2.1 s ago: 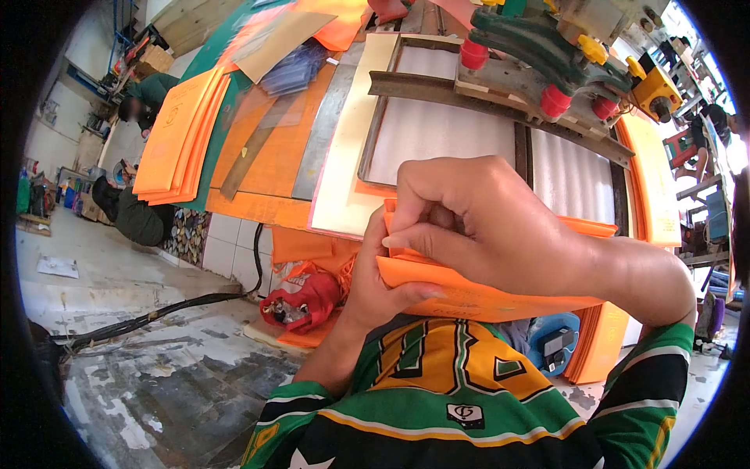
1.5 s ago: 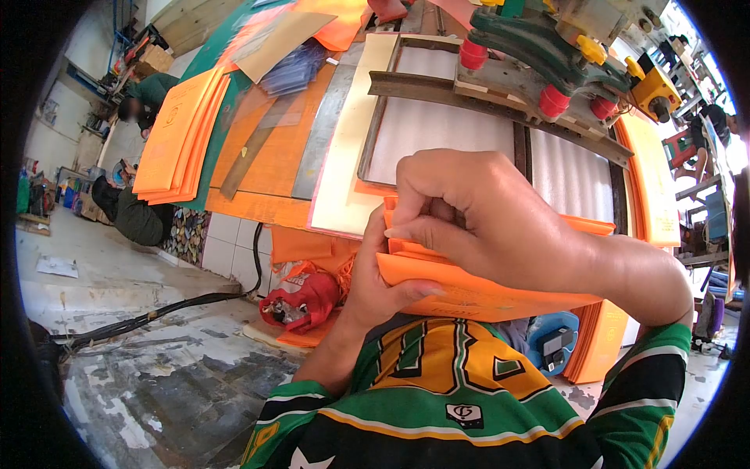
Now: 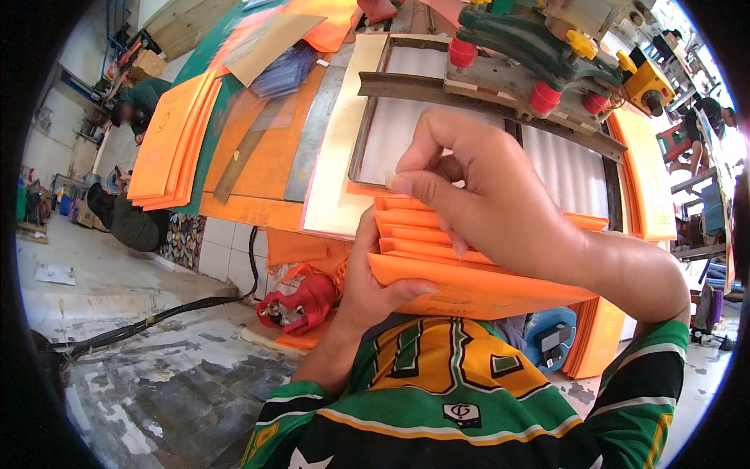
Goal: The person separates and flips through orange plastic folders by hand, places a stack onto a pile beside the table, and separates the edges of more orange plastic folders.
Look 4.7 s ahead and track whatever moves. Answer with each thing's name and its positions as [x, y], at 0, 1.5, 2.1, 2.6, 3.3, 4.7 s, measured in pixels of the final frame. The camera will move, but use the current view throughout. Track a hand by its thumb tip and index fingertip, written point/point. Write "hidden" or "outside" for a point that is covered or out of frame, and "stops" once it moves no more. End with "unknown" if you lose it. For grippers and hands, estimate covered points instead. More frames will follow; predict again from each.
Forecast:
thick stack of orange plastic folders: [475, 270] [475, 266] [478, 268] [454, 278] [478, 252] [443, 247]
left hand: [431, 290]/[398, 201] [431, 290]/[393, 202] [427, 289]/[388, 207] [393, 283]/[353, 218] [394, 281]/[363, 205] [356, 254]/[351, 201]
right hand: [411, 182]/[424, 180] [409, 168]/[428, 168] [413, 182]/[424, 186] [453, 174]/[465, 163] [698, 161]/[694, 161] [651, 167]/[648, 169]

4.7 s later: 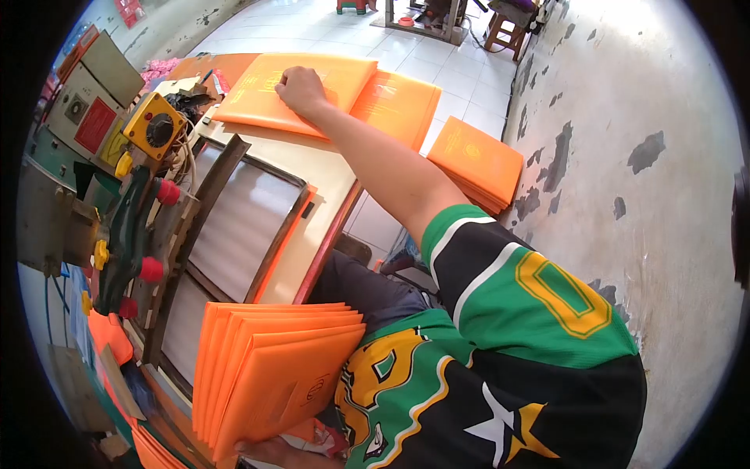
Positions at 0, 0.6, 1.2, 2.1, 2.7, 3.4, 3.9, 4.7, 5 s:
thick stack of orange plastic folders: [270, 366] [266, 364] [252, 372] [271, 387] [262, 379] [275, 372] [278, 369] [267, 375] [267, 373]
left hand: [234, 445]/[219, 415] [256, 444]/[227, 419] [284, 434]/[255, 418] [280, 439]/[245, 425] [271, 436]/[239, 419] [283, 432]/[258, 412] [292, 431]/[265, 410] [276, 437]/[256, 415] [278, 435]/[253, 414]
right hand: [279, 85]/[283, 87] [279, 56]/[286, 51] [221, 362]/[184, 309] [335, 384]/[249, 328] [320, 372]/[279, 330] [326, 367]/[295, 343] [322, 366]/[287, 336] [319, 369]/[272, 325] [319, 368]/[273, 323]

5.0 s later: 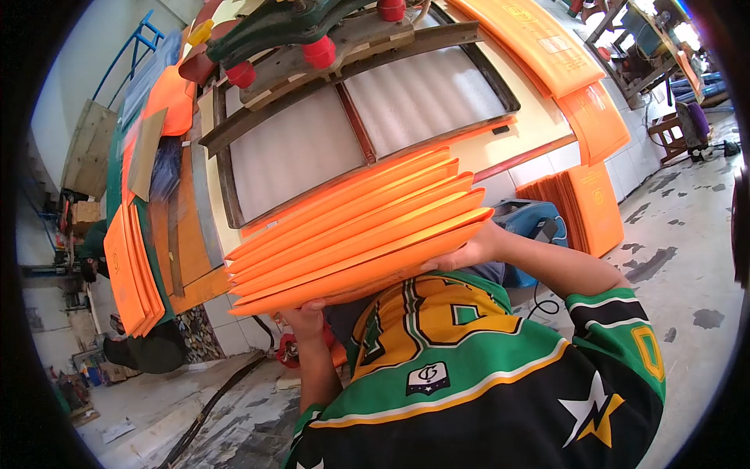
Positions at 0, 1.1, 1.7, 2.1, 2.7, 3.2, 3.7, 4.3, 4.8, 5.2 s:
thick stack of orange plastic folders: [357, 238] [329, 234] [343, 230] [352, 178] [618, 87] [694, 151] [672, 176] [625, 199] [616, 204] [612, 206]
left hand: [307, 307]/[287, 266] [290, 293]/[265, 251] [288, 294]/[262, 255] [274, 295]/[253, 241] [281, 266]/[280, 231] [309, 262]/[304, 232] [341, 265]/[339, 244] [377, 271]/[375, 252] [389, 268]/[390, 255] [391, 267]/[393, 255]
right hand: [430, 269]/[411, 196] [432, 271]/[418, 196] [429, 263]/[408, 185] [451, 221]/[428, 138] [706, 137]/[690, 100] [714, 183]/[710, 164] [679, 205]/[677, 196] [631, 217]/[619, 221] [619, 222]/[613, 220] [614, 225]/[609, 219]

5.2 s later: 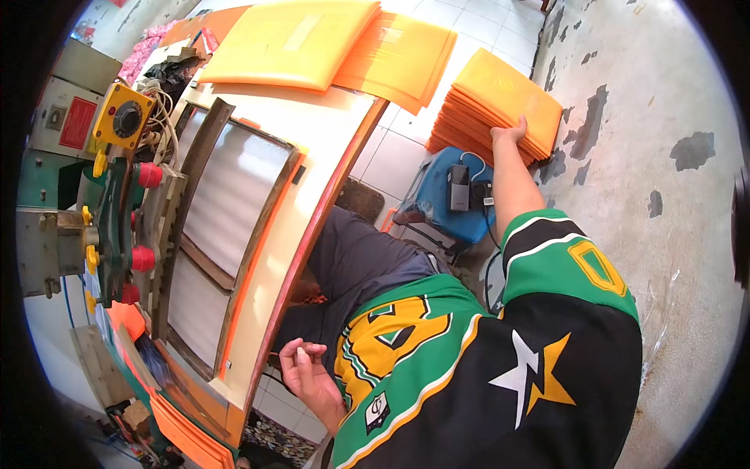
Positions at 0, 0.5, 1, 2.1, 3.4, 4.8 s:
thick stack of orange plastic folders: [506, 101] [504, 103] [504, 102] [504, 102] [475, 126] [475, 126]
left hand: [300, 352]/[298, 342] [302, 352]/[299, 341] [302, 347]/[300, 336] [302, 346]/[299, 334] [293, 356]/[290, 347] [289, 338]/[288, 335]
right hand: [525, 115]/[518, 111] [522, 116]/[511, 115] [520, 114]/[511, 123] [516, 112]/[507, 130] [502, 42]/[499, 52] [260, 46]/[264, 43]

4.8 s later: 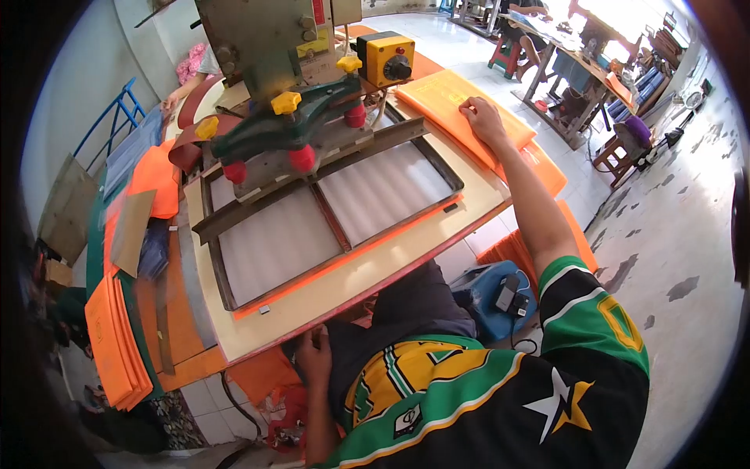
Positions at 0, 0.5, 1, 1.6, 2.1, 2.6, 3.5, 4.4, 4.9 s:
right hand: [462, 109]/[462, 108] [464, 110]/[470, 109] [473, 114]/[479, 115] [478, 111]/[480, 111] [406, 171]/[403, 166] [383, 194]/[383, 189] [513, 151]/[512, 152] stops

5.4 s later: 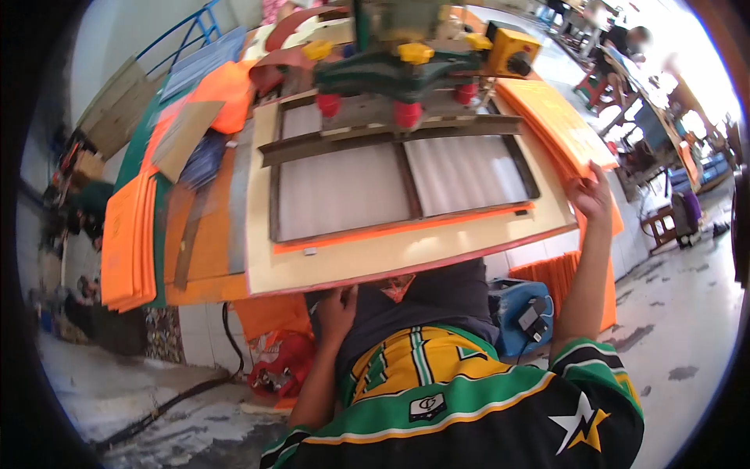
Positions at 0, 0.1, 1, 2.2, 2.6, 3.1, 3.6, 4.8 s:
thin stack of orange plastic folders: [559, 123] [557, 125] [630, 131] [416, 153] [341, 221] [346, 266] [390, 285] [386, 299]
left hand: [356, 290]/[349, 285] [357, 290]/[351, 284] [358, 293]/[356, 289] [331, 335]/[335, 231] [257, 304]/[261, 252] [289, 313]/[274, 273] [352, 327]/[317, 286] [335, 342]/[301, 298]
right hand: [590, 161]/[578, 166] [589, 153]/[580, 156] [641, 175]/[639, 165] [537, 287]/[528, 234] [510, 285]/[510, 213] [475, 306]/[472, 255] [485, 298]/[486, 223] [471, 315]/[464, 244]

